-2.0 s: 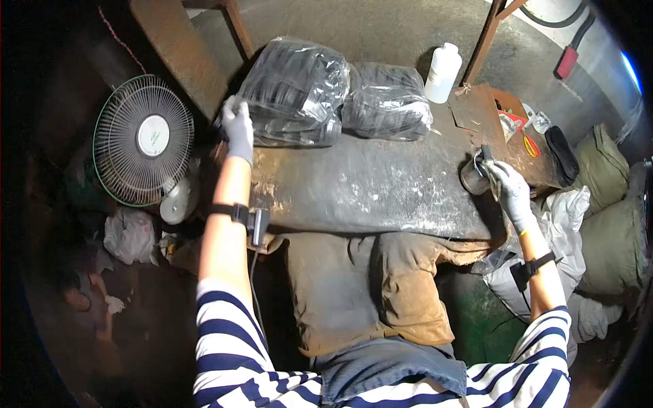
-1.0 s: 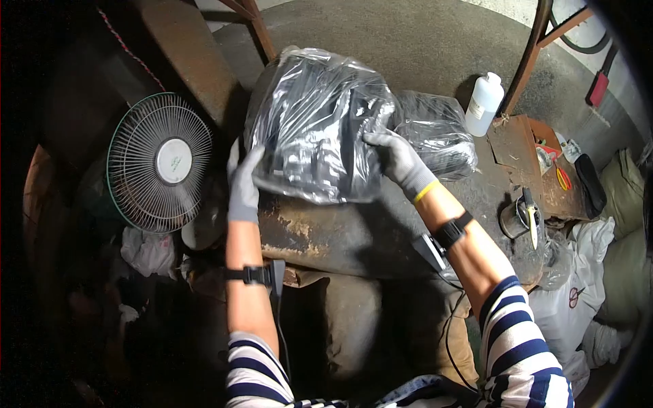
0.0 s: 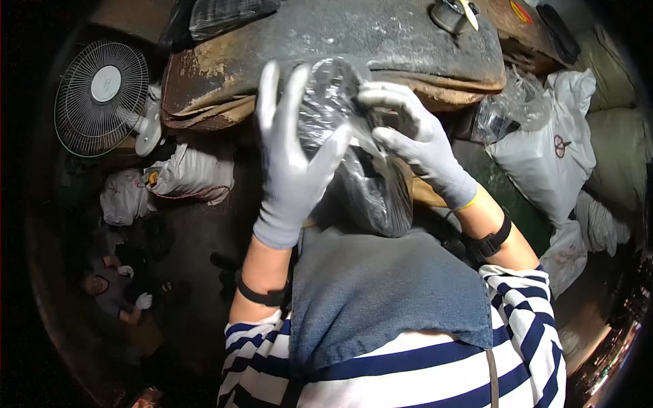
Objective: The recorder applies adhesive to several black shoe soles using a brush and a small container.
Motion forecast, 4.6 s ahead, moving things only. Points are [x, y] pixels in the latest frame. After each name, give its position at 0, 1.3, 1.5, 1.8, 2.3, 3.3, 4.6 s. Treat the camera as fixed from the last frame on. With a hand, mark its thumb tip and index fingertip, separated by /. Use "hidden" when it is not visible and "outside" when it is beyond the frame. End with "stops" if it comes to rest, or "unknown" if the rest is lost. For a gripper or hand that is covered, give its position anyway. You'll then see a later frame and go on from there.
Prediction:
clear plastic bag of soles: [352, 148] [341, 170] [340, 169] [333, 169] [325, 153] [373, 162] [374, 156]
left hand: [343, 128]/[308, 71] [326, 113]/[333, 100] [328, 116]/[333, 103] [313, 127]/[318, 109] [303, 169]/[315, 149] [342, 173]/[327, 148] [339, 184]/[349, 171]
right hand: [376, 136]/[368, 94] [346, 132]/[341, 124] [344, 136]/[340, 124] [335, 141]/[335, 125] [350, 153]/[333, 129] [336, 146]/[321, 142] [391, 139]/[398, 100]

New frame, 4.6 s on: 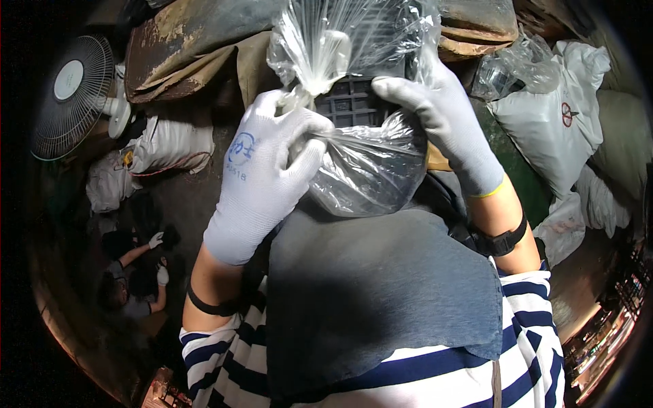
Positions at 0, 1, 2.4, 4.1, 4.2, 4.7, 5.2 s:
clear plastic bag of soles: [357, 107] [369, 93] [583, 118] hidden hidden hidden hidden
clear plastic bag of soles: outside outside outside outside outside outside [259, 108]
left hand: [311, 146]/[324, 128] [321, 166]/[332, 154] [405, 99]/[417, 59] [163, 21]/[158, 39] [171, 44]/[174, 57] [265, 84]/[285, 64] [244, 107]/[237, 77]
right hand: [379, 85]/[389, 38] [416, 70]/[382, 60] [597, 125]/[596, 115] outside outside [262, 135]/[290, 22] [314, 158]/[347, 101]

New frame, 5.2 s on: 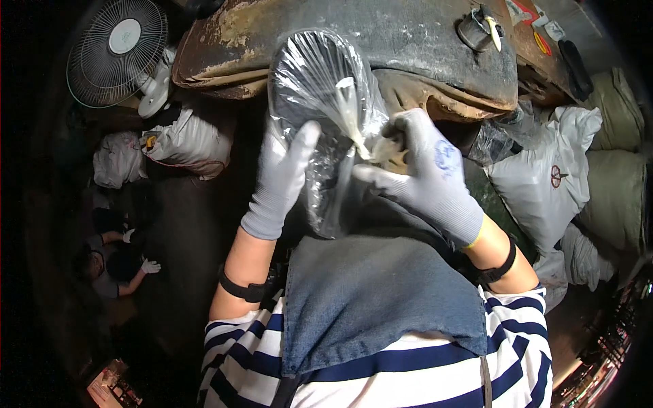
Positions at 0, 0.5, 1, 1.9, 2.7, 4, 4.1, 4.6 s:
clear plastic bag of soles: [326, 128] [338, 128] [336, 131] [327, 134] [336, 133] [530, 137] stops
left hand: [307, 124]/[304, 99] [327, 155]/[310, 108] [315, 96]/[303, 93] [275, 116]/[291, 102] [320, 148]/[298, 79] [296, 60]/[295, 52] [303, 37]/[302, 29] outside
right hand: [356, 174]/[386, 140] [389, 129]/[384, 130] [382, 123]/[367, 112] [406, 123]/[390, 122] [404, 97]/[386, 100] [497, 104]/[497, 100] [434, 73]/[432, 67] outside

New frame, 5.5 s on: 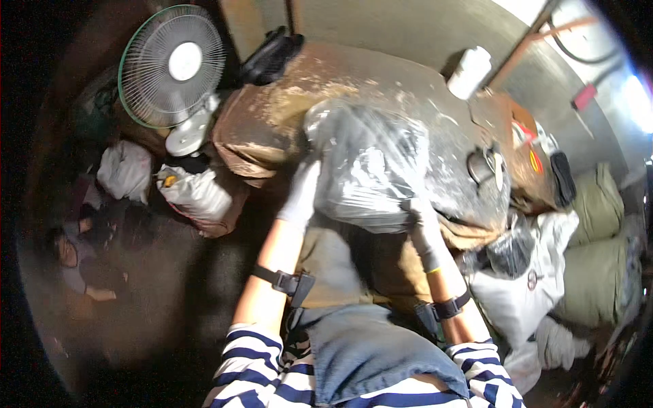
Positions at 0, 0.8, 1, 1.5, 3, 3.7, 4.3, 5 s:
clear knotted plastic bag: [367, 165] [387, 238] [417, 246] [389, 240] [398, 251] [397, 253] [353, 248] [345, 243]
left hand: [315, 161]/[321, 158] [362, 254]/[370, 224] [394, 258]/[406, 231] [357, 291]/[348, 254] [390, 245]/[387, 240] [381, 254]/[388, 246] [343, 256]/[308, 209] [298, 235]/[287, 186]
right hand: [408, 205]/[403, 202] [410, 242]/[404, 191] [437, 247]/[412, 222] [387, 260]/[369, 248] [433, 239]/[424, 227] [434, 243]/[423, 233] [419, 221]/[426, 206] [390, 231]/[399, 206]

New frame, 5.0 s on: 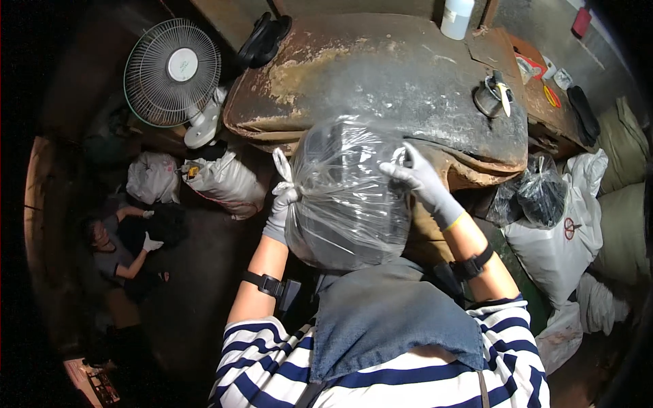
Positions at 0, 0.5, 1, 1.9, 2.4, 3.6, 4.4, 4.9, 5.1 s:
clear knotted plastic bag: [347, 194] [392, 178] [394, 192] [390, 187] [393, 195] [360, 64] [361, 140] [337, 74] [483, 107]
bunch of black shoe soles: hidden hidden hidden [393, 170] [404, 177] [365, 111] [400, 198] stops
left hand: [297, 194]/[280, 151] [338, 147]/[334, 113] [419, 135]/[407, 124] [349, 145]/[332, 139] [368, 150]/[359, 134] [256, 76]/[274, 69] [288, 109]/[301, 105] [299, 6]/[306, 0] [403, 44]/[401, 32]
right hand: [383, 167]/[395, 146] [411, 139]/[429, 104] [430, 139]/[435, 114] [409, 136]/[411, 123] [404, 118]/[414, 114] [498, 114]/[479, 101] [409, 118]/[405, 114] outside [467, 27]/[473, 7]

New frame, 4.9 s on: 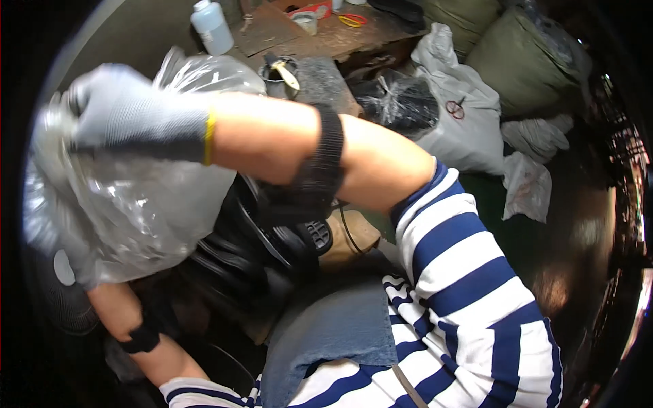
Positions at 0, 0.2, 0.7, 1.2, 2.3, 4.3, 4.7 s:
adhesive brush with pale handle: [283, 71] [283, 71] [283, 71] [283, 71] [283, 71] [354, 41] [254, 48]
clear knotted plastic bag: [143, 194] [247, 131] [379, 226] [524, 124] [524, 124] hidden hidden
bunch of black shoe soles: [260, 245] [260, 245] [271, 195] [265, 206] [241, 227] [228, 240] [228, 240]
black shoe sole: hidden hidden hidden [212, 235] [194, 249] [190, 123] [229, 143]
left hand: [102, 137]/[107, 122] [169, 123]/[172, 102] [256, 245]/[260, 216] [209, 249]/[208, 239] [184, 249]/[174, 237] [172, 148]/[204, 119] [203, 161]/[235, 137]
right hand: [121, 77]/[125, 78] [180, 76]/[176, 48] [396, 202]/[365, 185] [443, 145]/[437, 144] [291, 207]/[297, 181] [380, 31]/[371, 33] [296, 51]/[291, 42]

